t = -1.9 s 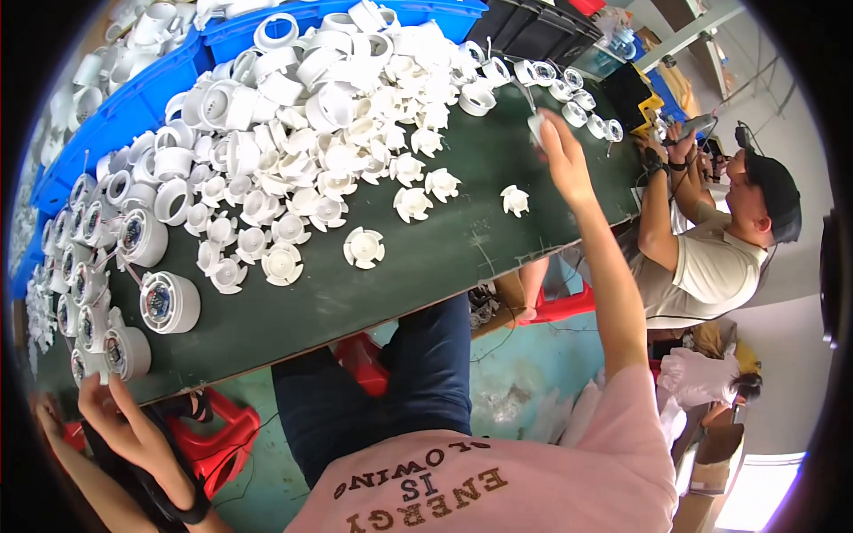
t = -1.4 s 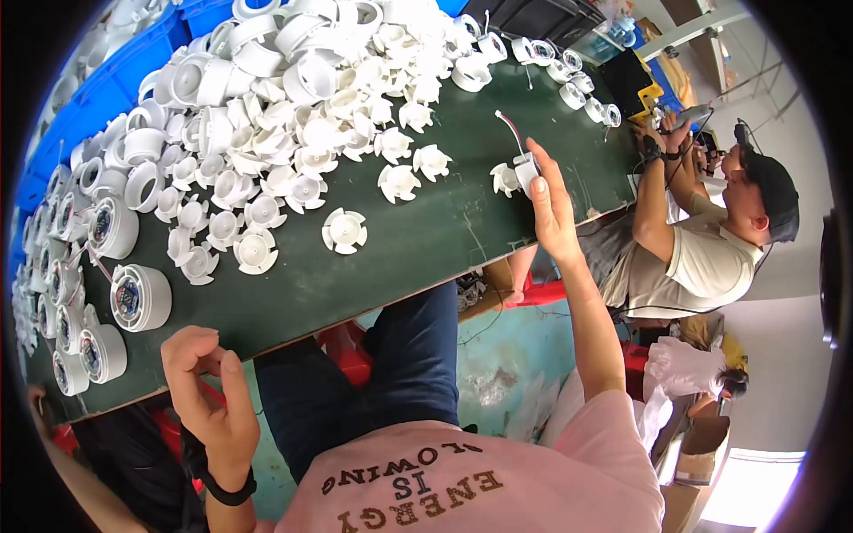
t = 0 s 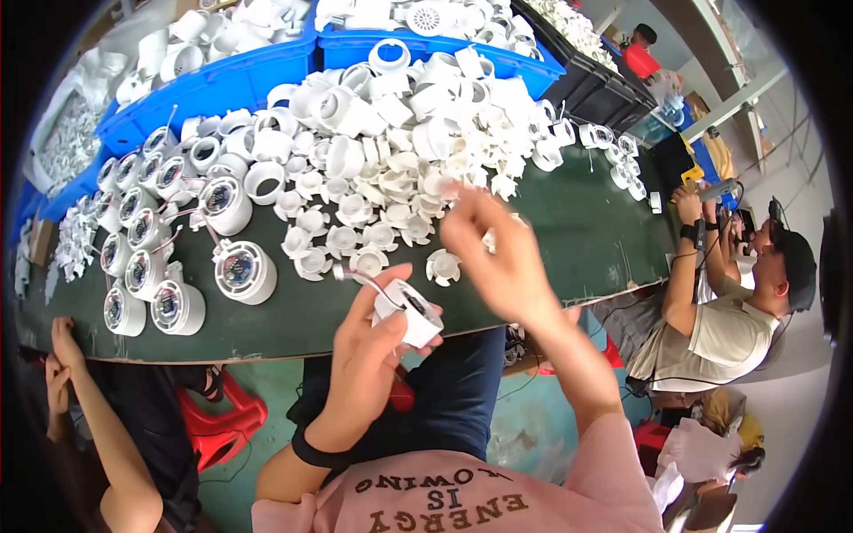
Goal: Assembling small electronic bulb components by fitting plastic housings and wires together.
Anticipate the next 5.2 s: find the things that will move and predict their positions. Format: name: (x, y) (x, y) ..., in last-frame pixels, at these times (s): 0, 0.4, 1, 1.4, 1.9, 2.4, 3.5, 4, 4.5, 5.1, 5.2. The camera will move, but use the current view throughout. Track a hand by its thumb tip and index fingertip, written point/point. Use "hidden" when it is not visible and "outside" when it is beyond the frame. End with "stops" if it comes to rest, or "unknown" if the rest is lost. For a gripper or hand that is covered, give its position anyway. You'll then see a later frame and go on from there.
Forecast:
white wired circuit module: (408, 313) (344, 338) (357, 287) (352, 352) (358, 374) (368, 394) (455, 314) (483, 305) (430, 375) (386, 364) (386, 355)
white plastic fan insert: (400, 344) (362, 365) (375, 269) (371, 347) hidden hidden hidden hidden hidden hidden hidden
white plastic ring cover: hidden (442, 135) (416, 288) (408, 354) (396, 371) (401, 392) (444, 292) (462, 282) hidden hidden hidden
white cylindrical housing with bracket: hidden hidden hidden hidden hidden hidden (382, 1) (470, 48) (393, 366) (359, 365) (356, 355)
left hand: (401, 317)/(405, 274) (334, 333)/(342, 301) (322, 251)/(351, 250) (329, 330)/(353, 314) (350, 364)/(368, 333) (375, 397)/(372, 347) (422, 53)/(386, 16) (463, 88)/(469, 22) (382, 346)/(374, 300) (377, 367)/(357, 318) (380, 360)/(347, 304)
right hand: (451, 221)/(447, 191) (446, 138)/(447, 154) (410, 300)/(423, 278) (406, 387)/(399, 312) (391, 401)/(388, 330) (392, 428)/(387, 336) (422, 339)/(441, 283) (452, 342)/(480, 261) (420, 412)/(424, 329) (381, 402)/(384, 327) (376, 395)/(384, 324)

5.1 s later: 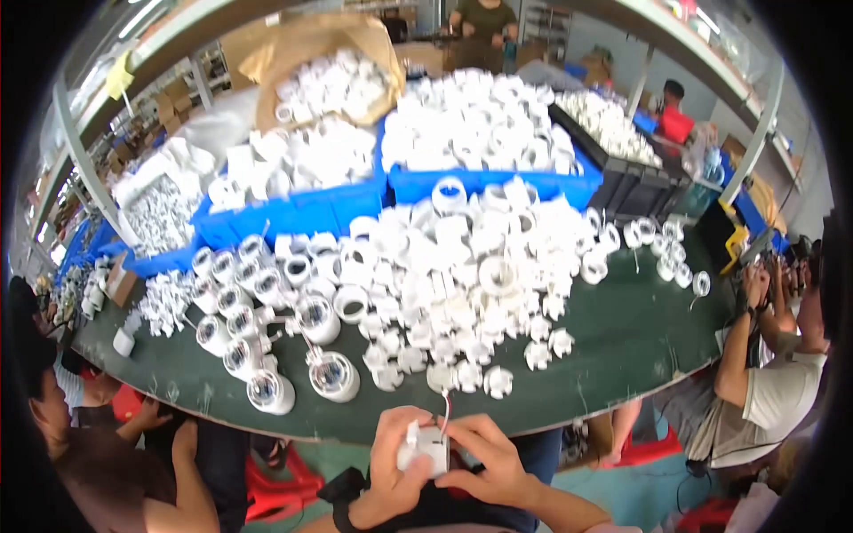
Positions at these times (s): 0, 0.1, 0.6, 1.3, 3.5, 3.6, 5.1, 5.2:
white wired circuit module: (443, 452) (443, 446) (286, 430) (281, 401) (300, 386) (298, 381) (307, 374) (307, 374)
white cylindrical housing with bracket: (421, 450) (419, 444) (285, 430) (288, 403) (303, 385) (303, 383) (312, 378) (312, 378)
white wired circuit module: hidden hidden (605, 237) (609, 234) (628, 302) (623, 311) (566, 328) (569, 331)
left hand: (435, 452)/(423, 416) (439, 448)/(417, 406) (286, 429)/(264, 396) (261, 396)/(253, 383) (312, 412)/(313, 397) (303, 411)/(306, 394) (276, 396)/(267, 373) (269, 400)/(253, 376)
right hand: (435, 481)/(444, 424) (432, 474)/(444, 422) (522, 430)/(524, 399) (604, 237)/(617, 215) (625, 303)/(643, 282) (620, 311)/(640, 290) (564, 341)/(567, 311) (566, 341)/(565, 312)

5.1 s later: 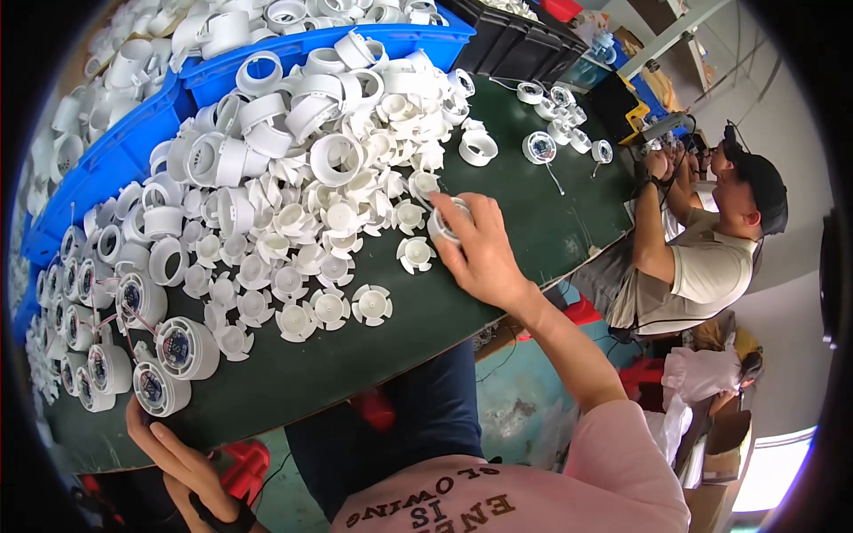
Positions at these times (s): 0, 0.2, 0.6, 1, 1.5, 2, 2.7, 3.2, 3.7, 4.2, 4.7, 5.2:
white wired circuit module: (449, 221) (448, 224) (384, 410) (436, 459) (422, 462) (328, 422) (292, 414) (301, 442) (304, 455) (356, 337) (386, 322) (423, 286)
white plastic fan insert: hidden hidden (382, 426) (419, 448) (456, 467) (347, 407) (309, 404) hidden hidden hidden hidden hidden
white plastic ring cover: hidden hidden hidden hidden (444, 52) (367, 408) (328, 412) (331, 432) (332, 445) (338, 307) (370, 295) (409, 260)
white cylindrical housing with bracket: hidden hidden hidden hidden hidden hidden hidden hidden hidden hidden (146, 61) (271, 335)
left hand: (153, 420)/(135, 394) (146, 431)/(123, 410) (374, 402)/(354, 341) (457, 467)/(433, 444) (430, 460)/(423, 446) (290, 406)/(325, 386) (248, 399)/(289, 376) (274, 428)/(299, 392) (296, 445)/(298, 406) (393, 415)/(327, 312) (156, 85)/(133, 59) (298, 385)/(272, 252)
right hand: (448, 234)/(444, 194) (451, 232)/(442, 196) (400, 418)/(372, 367) (447, 81)/(443, 64) (452, 58)/(448, 58) (376, 439)/(360, 382) (347, 429)/(311, 389) (332, 460)/(293, 401) (336, 471)/(290, 410) (342, 372)/(366, 297) (371, 347)/(391, 292) (424, 304)/(438, 243)

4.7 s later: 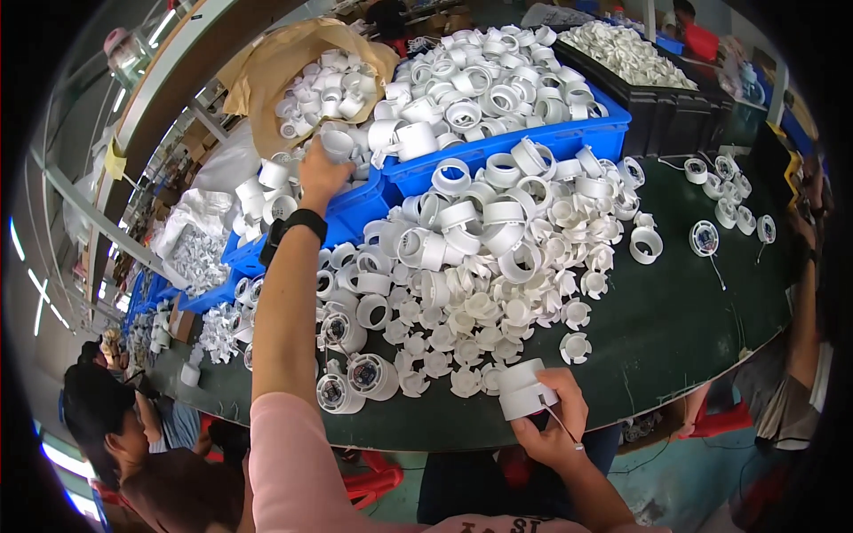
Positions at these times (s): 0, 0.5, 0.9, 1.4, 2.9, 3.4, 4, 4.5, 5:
white wired circuit module: (528, 398) (567, 375) (530, 454) (473, 471) (459, 475) (463, 478) (474, 474) (462, 481) (457, 484)
white plastic ring cover: (521, 374) (560, 351) (526, 471) hidden hidden hidden hidden hidden hidden
white cylindrical housing with bracket: (336, 143) (437, 386) (472, 485) (467, 475) (456, 480) (451, 481) (465, 473) (456, 480) (450, 482)
left hand: (351, 165)/(322, 139) (433, 426)/(442, 337) (453, 474)/(481, 465) (431, 464)/(450, 462) (433, 458)/(456, 462) (443, 459)/(463, 456) (440, 486)/(445, 450) (443, 490)/(435, 458) (423, 488)/(431, 461)
right hand: (511, 415)/(537, 376) (561, 390)/(588, 339) (532, 475)/(529, 432) (501, 492)/(495, 441) (460, 508)/(475, 454) (455, 503)/(453, 462) (477, 497)/(488, 451) (472, 503)/(494, 448) (475, 505)/(483, 451)

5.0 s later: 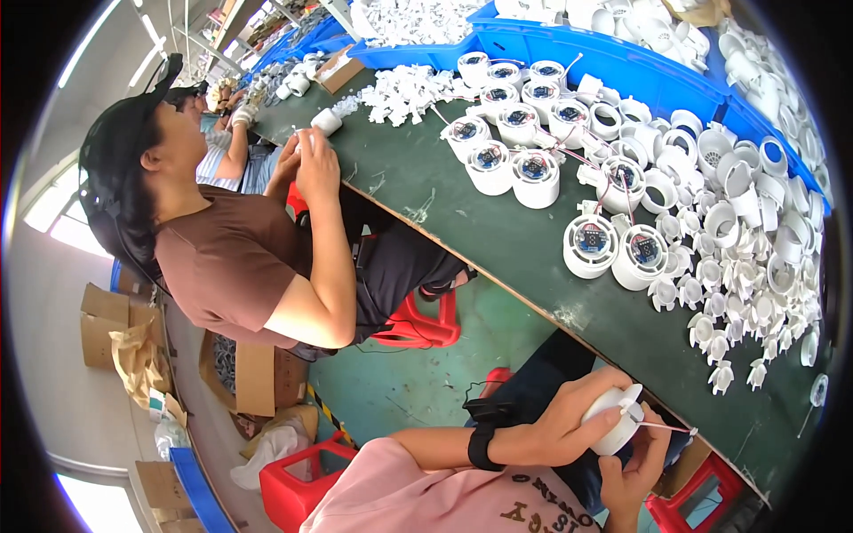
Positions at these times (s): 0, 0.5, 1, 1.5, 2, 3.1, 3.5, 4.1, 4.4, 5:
white wired circuit module: (590, 240) (590, 240) (590, 240) (590, 240) (590, 240) (590, 240) (590, 240) (557, 208) (557, 198) (557, 198)
white cylindrical housing with bracket: (590, 247) (590, 247) (590, 247) (590, 247) (590, 247) (590, 247) (590, 247) (559, 215) (558, 207) (558, 207)
white wired circuit module: (626, 429) (617, 396) (644, 414) (657, 413) (645, 398) (578, 342) (501, 203) stops
white cylindrical housing with bracket: (612, 420) (598, 384) (626, 400) (641, 400) (622, 396) (592, 347) (509, 214) stops
white wired circuit module: hidden hidden hidden hidden hidden hidden hidden hidden (790, 355) (788, 392)
white bulb assembly with circuit board: (640, 257) (640, 257) (640, 257) (640, 257) (640, 257) (640, 257) (640, 257) (602, 223) (604, 213) (604, 213)
left hand: (615, 418)/(629, 389) (598, 362)/(609, 342) (620, 385)/(635, 358) (638, 377)/(647, 364) (617, 401)/(620, 363) (582, 351)/(580, 306) (501, 257)/(464, 198) (594, 242)/(618, 214) (603, 331)/(629, 299) (641, 321)/(659, 302)
right hand: (606, 456)/(647, 406) (585, 420)/(629, 367) (601, 438)/(647, 379) (612, 436)/(660, 390) (633, 425)/(654, 389) (633, 446)/(663, 411) (732, 445)/(752, 426) unknown

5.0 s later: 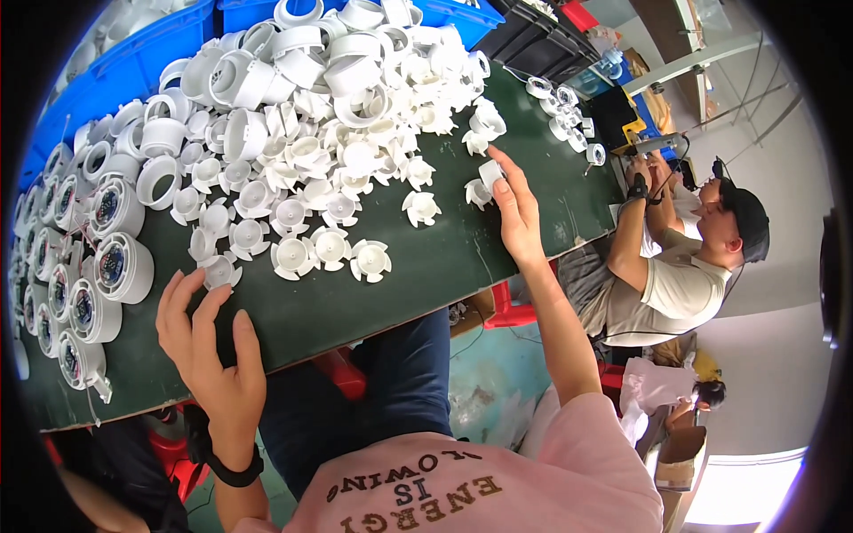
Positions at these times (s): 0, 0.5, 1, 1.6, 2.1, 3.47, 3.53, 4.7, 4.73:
white wired circuit module: (492, 177) (487, 184) (499, 211) (381, 349) (351, 356) (314, 310) (380, 297) (430, 332) (426, 339)
white plastic fan insert: (477, 193) (475, 196) (474, 214) (375, 318) (368, 347) hidden hidden hidden hidden
white plastic ring cover: (488, 121) (488, 121) (488, 121) (488, 121) (411, 348) (340, 290) (375, 266) hidden hidden
left hand: (230, 319)/(222, 289) (230, 320)/(223, 290) (359, 383)/(347, 339) (391, 355)/(359, 287) (314, 314)/(347, 308) (336, 303)/(318, 253) (405, 329)/(349, 242) (356, 385)/(328, 325) (357, 397)/(332, 308)
right hand: (498, 181)/(492, 154) (494, 189)/(487, 162) (505, 216)/(495, 179) (491, 157)/(496, 128) (398, 376)/(412, 300) (350, 353)/(377, 257) (359, 361)/(411, 253) (388, 392)/(408, 287) (384, 393)/(403, 292)

